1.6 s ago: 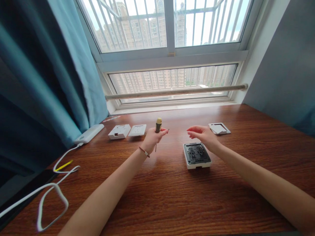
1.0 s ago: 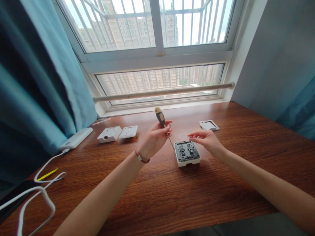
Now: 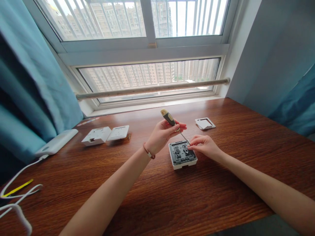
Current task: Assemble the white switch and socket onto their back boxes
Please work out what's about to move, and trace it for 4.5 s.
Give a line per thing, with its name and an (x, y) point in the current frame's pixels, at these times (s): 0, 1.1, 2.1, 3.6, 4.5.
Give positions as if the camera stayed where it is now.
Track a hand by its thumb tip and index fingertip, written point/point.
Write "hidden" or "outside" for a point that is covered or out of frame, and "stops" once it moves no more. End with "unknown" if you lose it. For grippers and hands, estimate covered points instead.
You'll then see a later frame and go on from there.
yellow and black screwdriver: (172, 123) (177, 126) (184, 130) (185, 126) (184, 128)
left hand: (181, 126)/(180, 124) (186, 132)/(186, 130) (190, 137)/(188, 128) (191, 134)/(190, 120) (192, 134)/(189, 122)
right hand: (188, 149)/(189, 149) (188, 149)/(190, 149) (194, 163)/(183, 141) stops

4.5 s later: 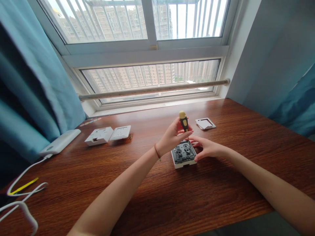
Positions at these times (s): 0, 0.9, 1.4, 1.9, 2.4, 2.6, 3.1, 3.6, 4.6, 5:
left hand: (193, 133)/(190, 121) (194, 135)/(191, 128) (192, 133)/(189, 127) (190, 132)/(189, 125) (192, 134)/(188, 128) (192, 134)/(190, 126) (193, 135)/(190, 129) (191, 132)/(188, 125) (193, 134)/(190, 130) (192, 136)/(191, 129)

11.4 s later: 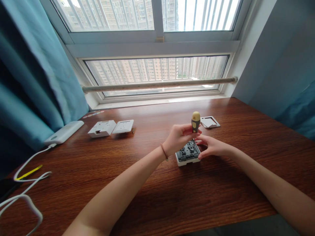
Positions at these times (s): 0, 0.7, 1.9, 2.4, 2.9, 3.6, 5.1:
yellow and black screwdriver: (195, 127) (191, 122) (189, 124) (194, 125) (202, 140) (218, 144) (234, 147)
left hand: (200, 136)/(202, 130) (197, 129)/(195, 126) (198, 131)/(194, 128) (200, 136)/(201, 129) (200, 137)/(206, 134) (186, 134)/(188, 123) (187, 161)/(183, 137)

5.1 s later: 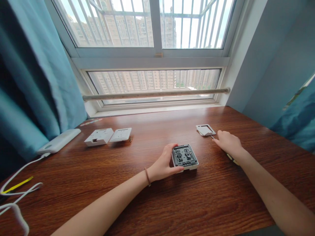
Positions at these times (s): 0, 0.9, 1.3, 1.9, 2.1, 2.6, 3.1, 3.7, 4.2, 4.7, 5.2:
white switch rocker: (203, 130) (197, 129) (181, 147) (180, 153) stops
left hand: (183, 170)/(180, 145) (180, 160)/(175, 142) (181, 159)/(175, 142) (181, 164)/(177, 147) (181, 165)/(179, 147) (180, 157)/(178, 148) (180, 156)/(178, 143) (181, 156)/(182, 149) (180, 156)/(179, 147) (184, 163)/(181, 148) (184, 162)/(181, 148)
right hand: (214, 140)/(218, 138) (198, 134)/(200, 131) (185, 157)/(184, 152) (189, 148)/(185, 142) (185, 150)/(184, 142) (183, 155)/(183, 143) (182, 154)/(183, 144) (182, 154)/(183, 144) (187, 147)/(186, 138) (206, 134)/(205, 131) (204, 132)/(203, 133)

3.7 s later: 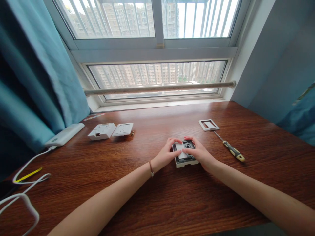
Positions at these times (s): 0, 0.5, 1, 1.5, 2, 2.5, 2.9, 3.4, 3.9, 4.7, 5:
white switch rocker: (209, 125) (209, 125) (208, 124) (206, 123) (189, 145) (190, 147) stops
left hand: (182, 152)/(183, 144) (181, 151)/(180, 142) (185, 158)/(182, 143) (185, 157)/(183, 143) (186, 159)/(184, 141) (186, 161)/(189, 148) (186, 162)/(189, 148) (186, 162)/(189, 148) (185, 163)/(190, 148) (185, 163)/(189, 154) (186, 163)/(190, 154)
right hand: (183, 149)/(185, 140) (188, 142)/(188, 134) (209, 130)/(207, 127) (206, 128)/(205, 129) (191, 153)/(190, 153) (190, 147)/(189, 136) (189, 149)/(187, 139) stops

